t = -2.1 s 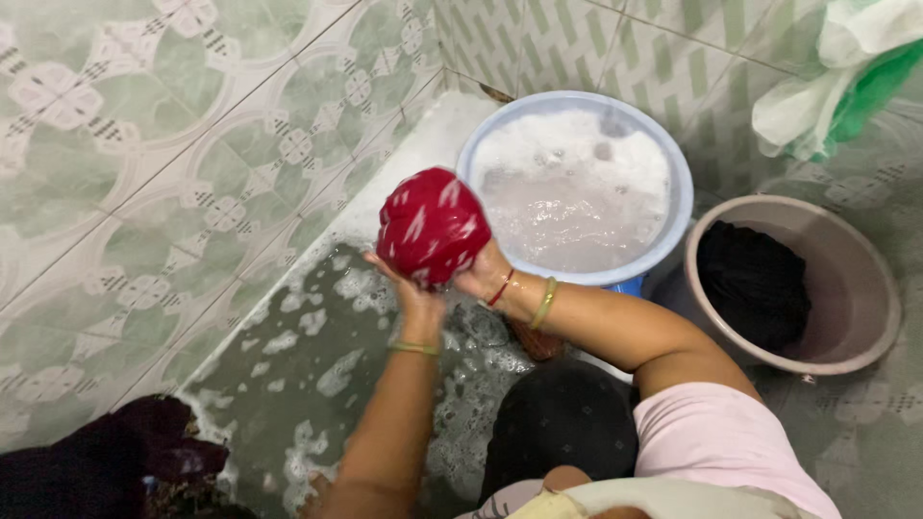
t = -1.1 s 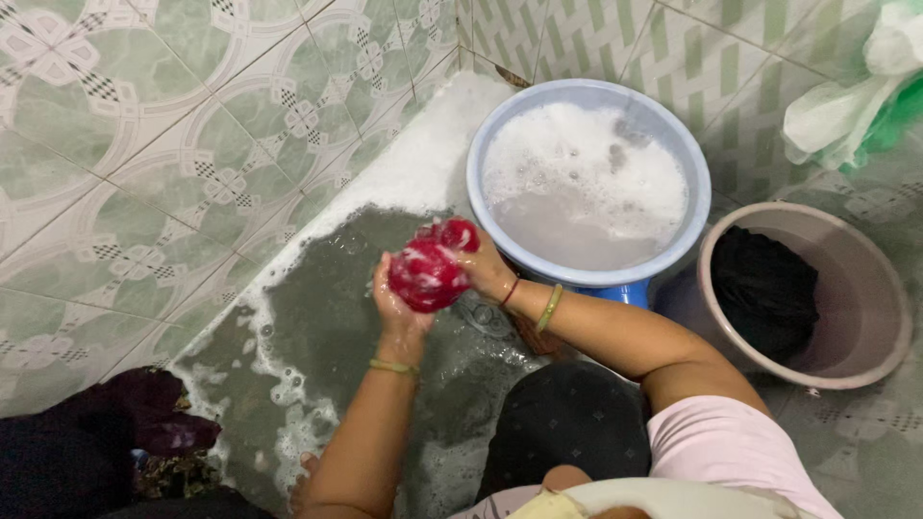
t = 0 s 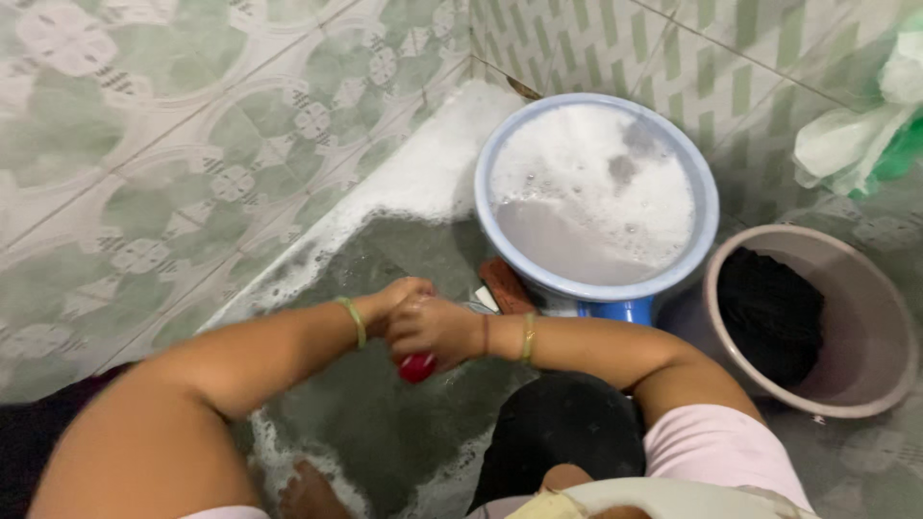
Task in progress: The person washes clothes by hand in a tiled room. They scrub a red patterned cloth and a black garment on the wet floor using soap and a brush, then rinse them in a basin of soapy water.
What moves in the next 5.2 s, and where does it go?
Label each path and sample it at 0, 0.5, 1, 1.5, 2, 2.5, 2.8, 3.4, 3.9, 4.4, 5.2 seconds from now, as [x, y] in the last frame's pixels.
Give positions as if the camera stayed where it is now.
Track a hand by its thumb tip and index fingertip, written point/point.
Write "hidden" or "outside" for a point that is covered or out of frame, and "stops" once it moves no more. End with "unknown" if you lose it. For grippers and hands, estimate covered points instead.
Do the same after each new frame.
red patterned cloth: [417, 363] [278, 306] [221, 442] [41, 496] [85, 467] stops
black pants: [770, 314] [770, 314] [770, 314] [770, 314] [770, 314] [770, 314] [770, 314] [770, 314] [770, 314] [770, 314] [796, 271]
white soap bar: [486, 298] [486, 298] [486, 298] [486, 298] [486, 298] [486, 298] [486, 298] [516, 291] [540, 284] [540, 261] [722, 275]
grey oval scrub brush: [500, 332] [500, 332] [500, 332] [500, 332] [500, 332] [500, 332] [509, 318] [522, 316] stops
wooden washing paddle: [508, 290] [508, 290] [508, 290] [508, 290] [508, 290] [508, 290] [508, 290] [568, 309] [568, 309] [562, 288] [549, 299]
left hand: [434, 287]/[440, 301] [256, 286]/[214, 255] [145, 434]/[127, 413] outside [351, 340]/[344, 329] [465, 381]/[456, 363] [496, 337]/[486, 319] [553, 309]/[516, 283] [543, 305]/[519, 276] [547, 279]/[526, 258] [467, 390]/[462, 327]
right hand: [422, 374]/[403, 361] [454, 259]/[447, 262] [457, 342]/[448, 326] [508, 311]/[509, 301] [516, 322]/[512, 313] [537, 341]/[527, 325] [526, 350]/[514, 332] [574, 369]/[564, 359] [573, 364]/[569, 354] [555, 295]/[557, 321] [776, 283]/[877, 243]

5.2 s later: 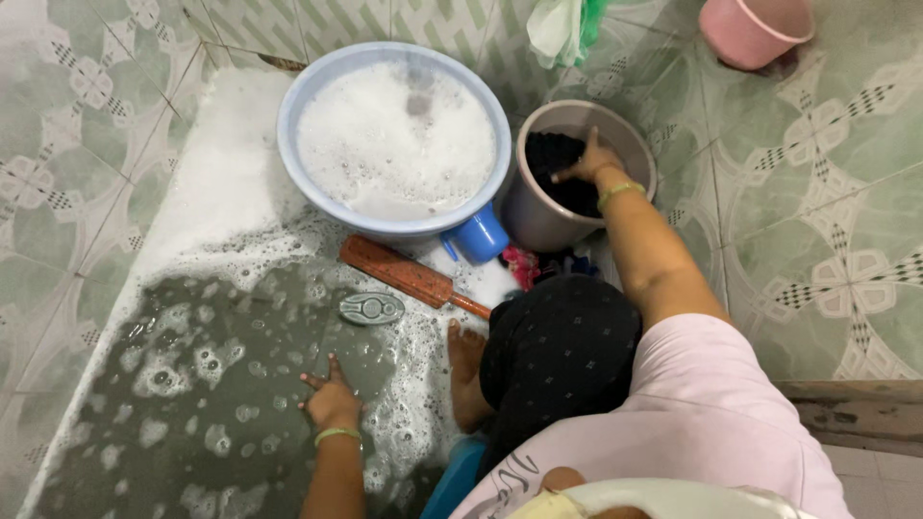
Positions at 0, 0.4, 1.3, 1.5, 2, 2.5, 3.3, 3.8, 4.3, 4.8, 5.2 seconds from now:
black pants: [560, 170] [562, 145] [203, 314] [203, 388] outside outside outside [276, 502] outside [299, 478] [301, 511]
white soap bar: [508, 203] [583, 169] [321, 291] hidden hidden hidden hidden [257, 375] [255, 409] hidden hidden
left hand: [365, 408]/[327, 354] [366, 407]/[330, 352] [160, 404]/[121, 327] [172, 426]/[128, 388] [157, 518]/[170, 490] [222, 505]/[203, 489] outside/[188, 480] [216, 508]/[209, 482] [235, 513]/[217, 496] outside [289, 482]/[254, 444]
right hand: [552, 182]/[596, 124] [582, 135]/[600, 105] [264, 268]/[241, 231] [240, 360]/[197, 322] [267, 431]/[225, 417] [236, 482]/[236, 467] [256, 464]/[182, 446] [274, 432]/[241, 435] [256, 484]/[235, 470] [264, 361]/[246, 358] [266, 494]/[247, 485]

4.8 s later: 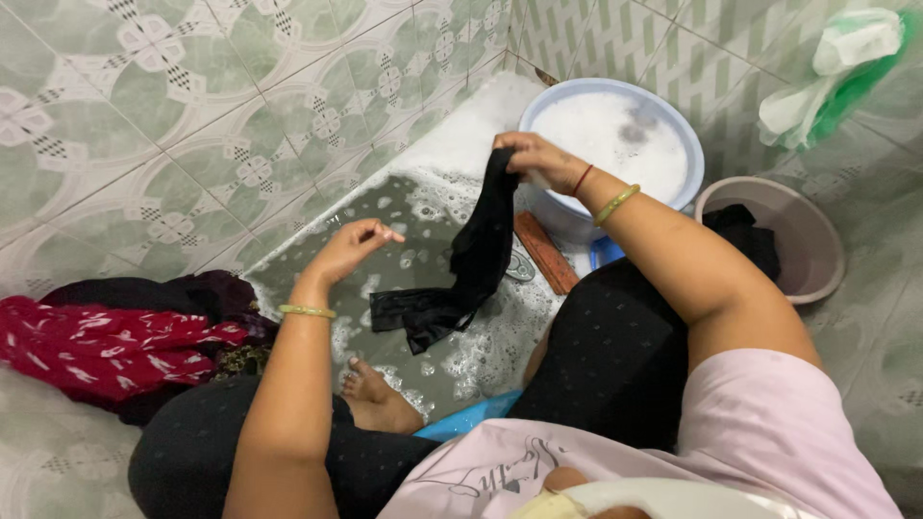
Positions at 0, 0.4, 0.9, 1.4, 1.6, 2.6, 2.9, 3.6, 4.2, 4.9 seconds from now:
black pants: [476, 257] [464, 278] [459, 228] [403, 178] [408, 166] [429, 255] [428, 254] [427, 250] [424, 246] [416, 250]
white soap bar: hidden hidden hidden hidden hidden hidden hidden [448, 266] [444, 257] [440, 246]
left hand: [390, 235]/[387, 243] [464, 263]/[455, 237] [398, 220]/[396, 202] [273, 121]/[229, 94] [273, 92]/[250, 61] [393, 238]/[390, 231] [448, 299]/[437, 293] [433, 324]/[423, 305] [443, 314]/[421, 301] [443, 327]/[426, 313]
right hand: [508, 171]/[500, 166] [477, 225]/[471, 216] [517, 134]/[520, 128] [562, 80]/[580, 45] [525, 53]/[535, 16] [531, 238]/[534, 232] [484, 277]/[486, 277] [616, 171]/[654, 169] [440, 278]/[426, 263] [435, 250]/[432, 231]

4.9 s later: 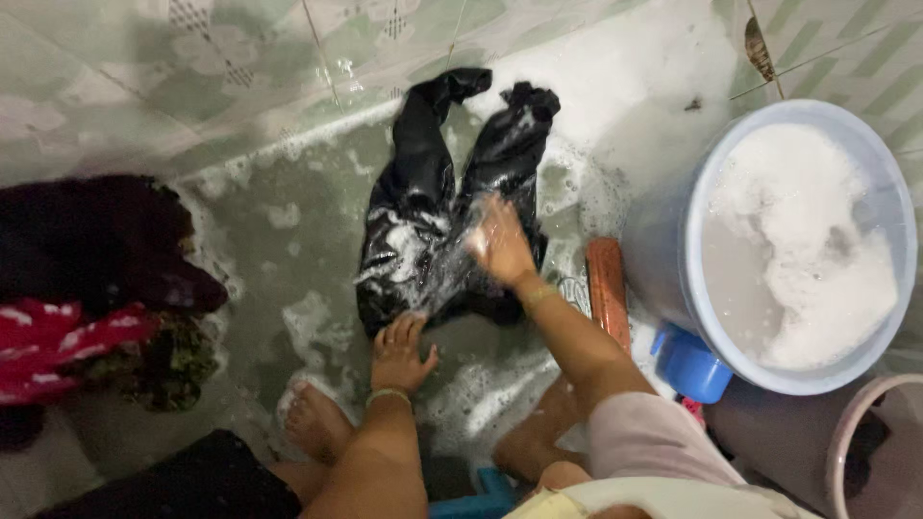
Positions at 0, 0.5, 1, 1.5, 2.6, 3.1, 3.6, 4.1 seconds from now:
white soap bar: [479, 238] [503, 187] [486, 197] [448, 251] [388, 220] [427, 166] [483, 197] [461, 212]
right hand: [470, 245]/[478, 213] [489, 193]/[519, 168] [471, 203]/[505, 169] [465, 246]/[460, 206] [398, 223]/[390, 208] [417, 186]/[423, 171] [476, 200]/[485, 187] [464, 206]/[476, 173]

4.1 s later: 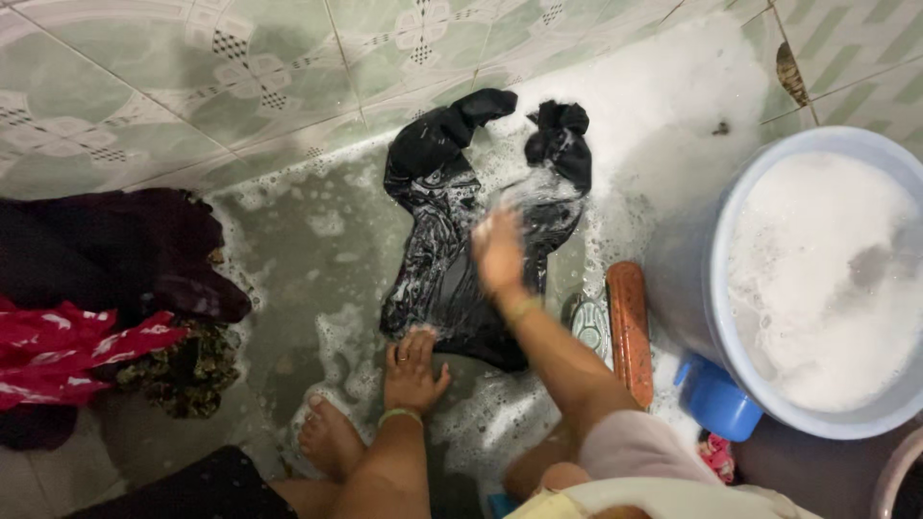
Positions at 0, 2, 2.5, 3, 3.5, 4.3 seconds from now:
black pants: [464, 252] [463, 295] [470, 285] [459, 284] [473, 291] [493, 286]
white soap bar: [482, 231] hidden hidden [481, 284] [540, 298] [636, 322]
grey oval scrub brush: [590, 326] [590, 326] [590, 326] [590, 326] [590, 326] [565, 315]
left hand: [446, 366]/[431, 333] [449, 373]/[446, 359] [448, 372]/[449, 354] [448, 363]/[455, 340] [454, 361]/[456, 343] [491, 355]/[490, 312]
right hand: [484, 225]/[499, 192] [463, 261]/[458, 240] [475, 286]/[472, 257] [488, 280]/[494, 248] [556, 302]/[558, 277] [550, 304]/[577, 294]

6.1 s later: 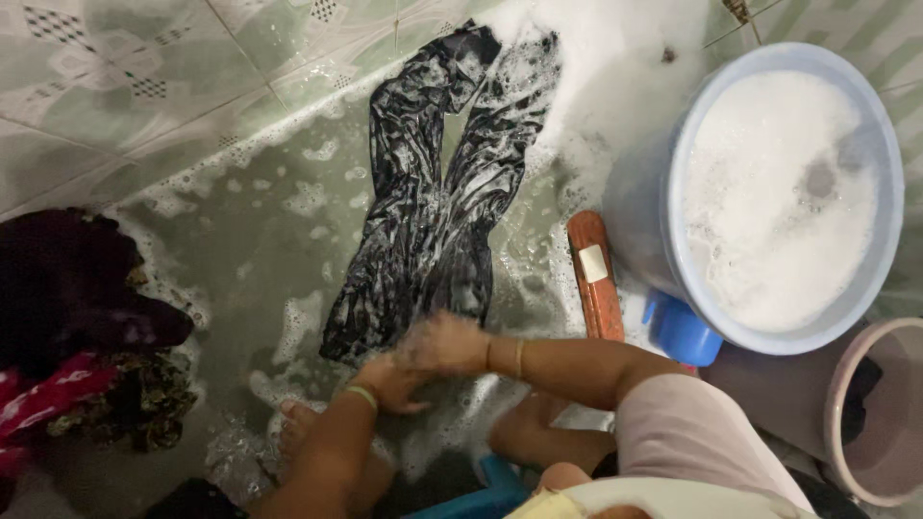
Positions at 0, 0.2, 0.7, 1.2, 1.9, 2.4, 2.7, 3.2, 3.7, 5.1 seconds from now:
black pants: [430, 209] [427, 216] [419, 209] [429, 200] [442, 189] [465, 194] [473, 203] [426, 281] [420, 282] [438, 264]
grey oval scrub brush: hidden hidden hidden hidden [522, 215] [529, 212] [525, 220] [527, 189] [499, 142] hidden
left hand: [428, 406]/[447, 355] [428, 406]/[449, 347] [429, 405]/[449, 348] [429, 400]/[448, 349] [437, 384]/[456, 334] [433, 229]/[480, 167] [486, 259]/[486, 234] [435, 371]/[421, 351] [430, 380]/[417, 344] [434, 362]/[422, 328]
right hand: [431, 310]/[392, 294] [446, 201]/[425, 167] [397, 201]/[386, 169] [383, 225]/[360, 199] [511, 213]/[532, 198] [516, 214]/[539, 191] [515, 218]/[539, 194] [510, 202]/[530, 174] [472, 177]/[473, 162] [514, 87]/[529, 71]

